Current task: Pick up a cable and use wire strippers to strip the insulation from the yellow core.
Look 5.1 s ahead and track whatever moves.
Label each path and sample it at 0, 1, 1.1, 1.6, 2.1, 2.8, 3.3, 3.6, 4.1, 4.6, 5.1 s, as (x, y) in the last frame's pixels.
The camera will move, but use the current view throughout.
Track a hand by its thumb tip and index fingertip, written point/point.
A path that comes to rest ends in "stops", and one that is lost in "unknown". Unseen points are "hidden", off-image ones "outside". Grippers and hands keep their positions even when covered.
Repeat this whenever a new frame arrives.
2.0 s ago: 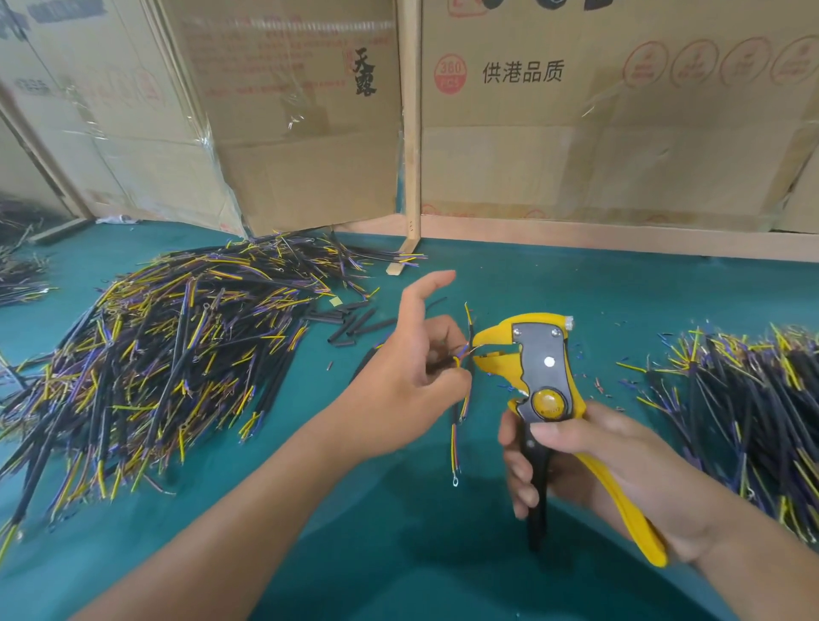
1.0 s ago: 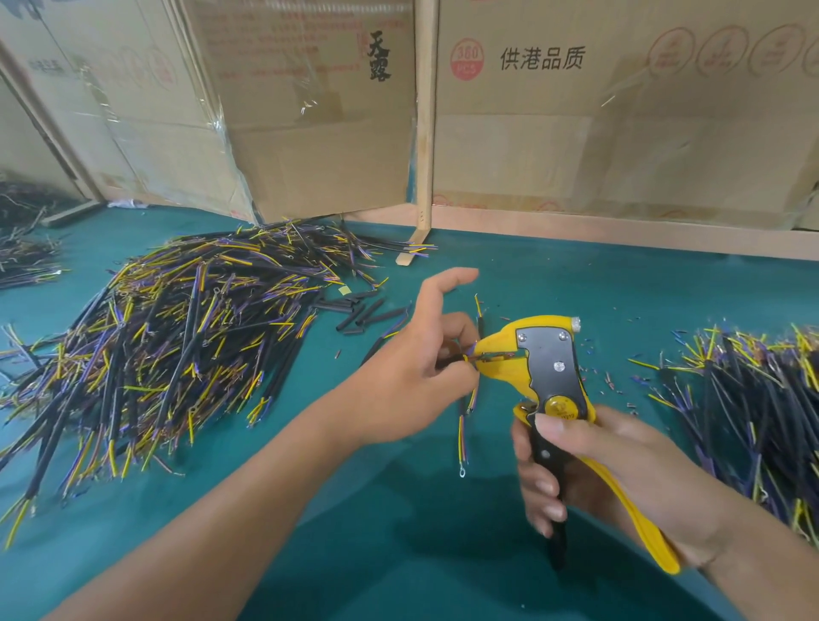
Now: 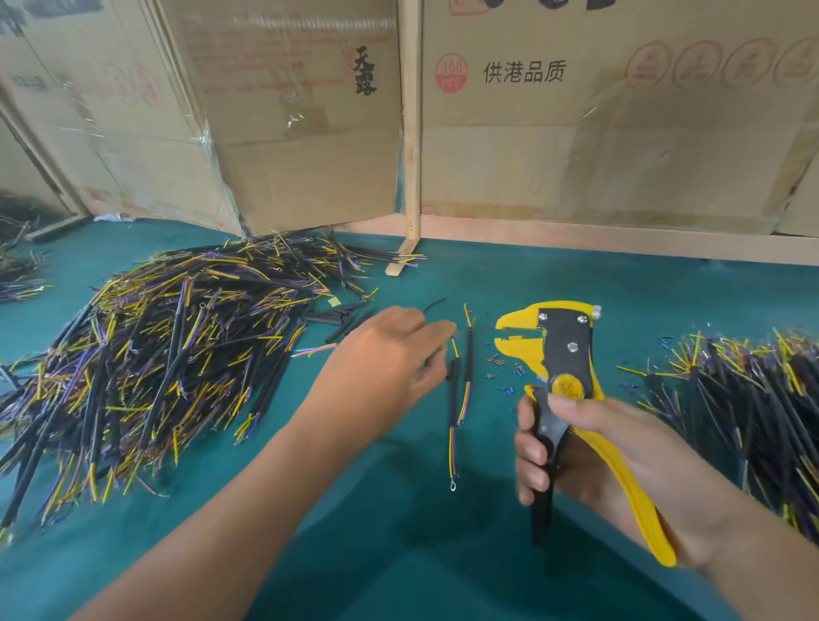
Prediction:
yellow and black wire stripper: (567, 389) (541, 414) (539, 415) (571, 385) (567, 380) (575, 412) (574, 384) (565, 380) (560, 381) stops
black cable with coloured cores: (330, 348) (343, 354) (344, 356) (335, 361) (345, 354) (636, 365) hidden hidden hidden hidden hidden
black cable with long yellow tail: (364, 367) (364, 367) (364, 367) (364, 367) (364, 367) (364, 367) (364, 367) (355, 380) (452, 362) (462, 381) (464, 361)
left hand: (431, 351)/(442, 338) (446, 369)/(442, 371) (450, 368)/(444, 372) (447, 360)/(437, 362) (442, 354)/(450, 323) (705, 263)/(732, 330) (702, 291)/(651, 312) (374, 339)/(349, 337) (461, 333)/(454, 322) (484, 353)/(490, 345) (490, 332)/(498, 346)
right hand: (539, 398)/(505, 425) (505, 443)/(500, 464) (504, 439)/(506, 468) (534, 383)/(553, 437) (534, 393)/(513, 415) (553, 391)/(558, 408) (540, 387)/(525, 407) (545, 402)/(520, 398) (540, 390)/(518, 402) stops

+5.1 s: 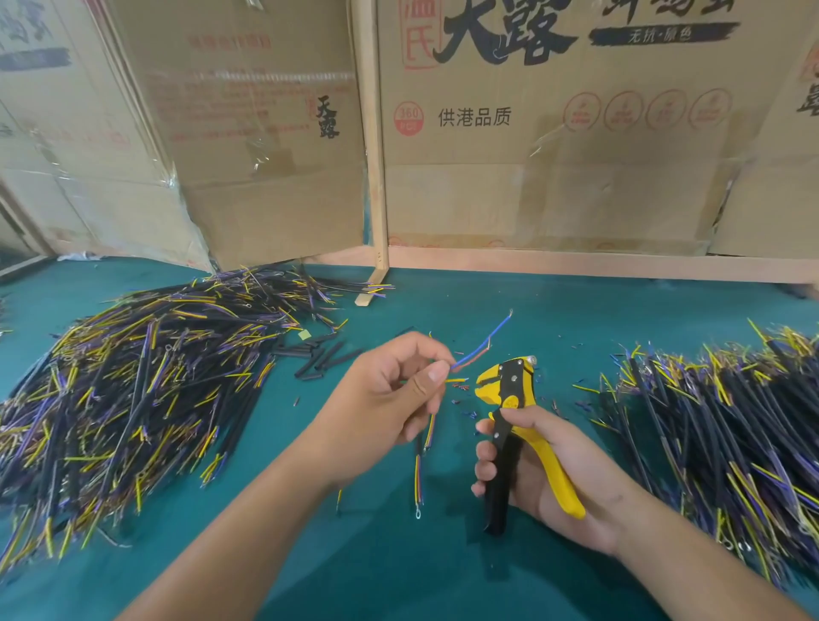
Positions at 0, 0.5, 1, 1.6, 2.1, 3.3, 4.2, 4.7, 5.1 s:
black cable with long yellow tail: (409, 397) (371, 421) (366, 423) (346, 368) stops
black cable with coloured cores: hidden hidden hidden hidden hidden (391, 402) (433, 364) (417, 384) (415, 388)
left hand: (442, 364)/(450, 377) (389, 344)/(399, 335) (392, 350)/(400, 354) (235, 393)/(239, 383) (238, 391)/(246, 382) (395, 363)/(424, 348) (442, 359)/(453, 364) (434, 353)/(441, 338) (429, 359)/(445, 341)

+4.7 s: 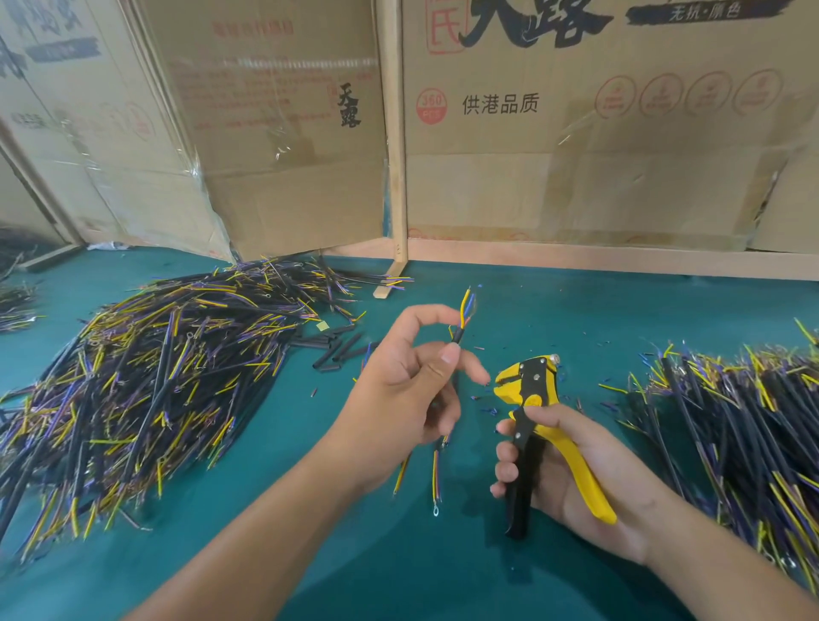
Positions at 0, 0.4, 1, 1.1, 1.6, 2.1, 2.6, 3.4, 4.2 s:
yellow and black wire stripper: (532, 405) (533, 404) (543, 399) (549, 399) (552, 409) (566, 428) (575, 446) (551, 436) (552, 425)
black cable with coloured cores: (438, 378) (436, 381) (422, 380) (429, 378) (436, 387) (442, 404) (438, 408) (439, 395) (445, 394)
left hand: (456, 346)/(464, 330) (450, 352)/(468, 334) (446, 369)/(443, 365) (446, 377)/(454, 362) (451, 388)/(456, 365) (456, 413)/(465, 383) (450, 416)/(463, 386) (450, 402)/(459, 362) (461, 404)/(463, 366)
right hand: (518, 411)/(493, 428) (517, 411)/(494, 427) (523, 446)/(489, 420) (529, 445)/(492, 420) (533, 456)/(497, 438) (539, 462)/(503, 452) (558, 479)/(516, 472) (537, 482)/(498, 463) (525, 433)/(526, 483)

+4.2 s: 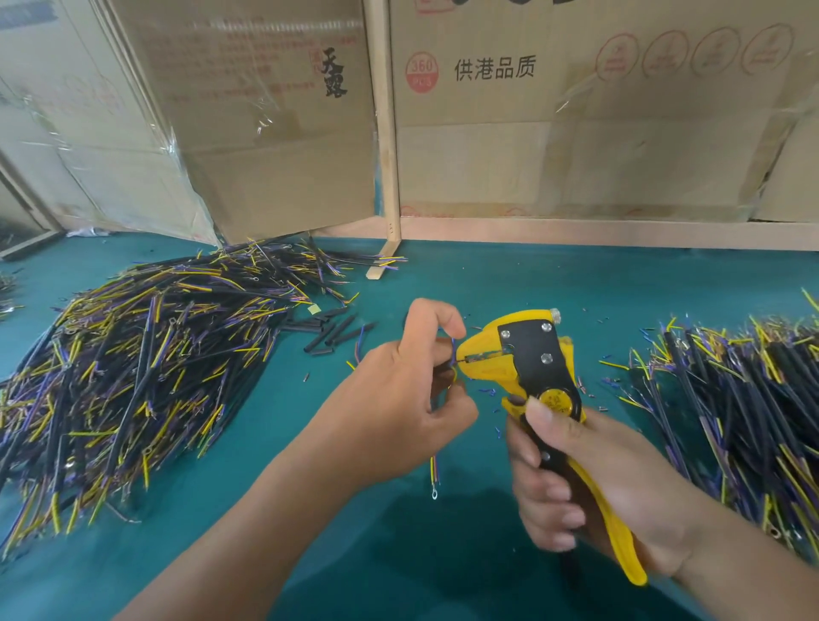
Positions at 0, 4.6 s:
yellow and black wire stripper: (555, 403) (567, 377)
left hand: (458, 385)/(461, 344) (620, 270)/(599, 282)
right hand: (528, 413)/(529, 465) (537, 387)/(517, 402)

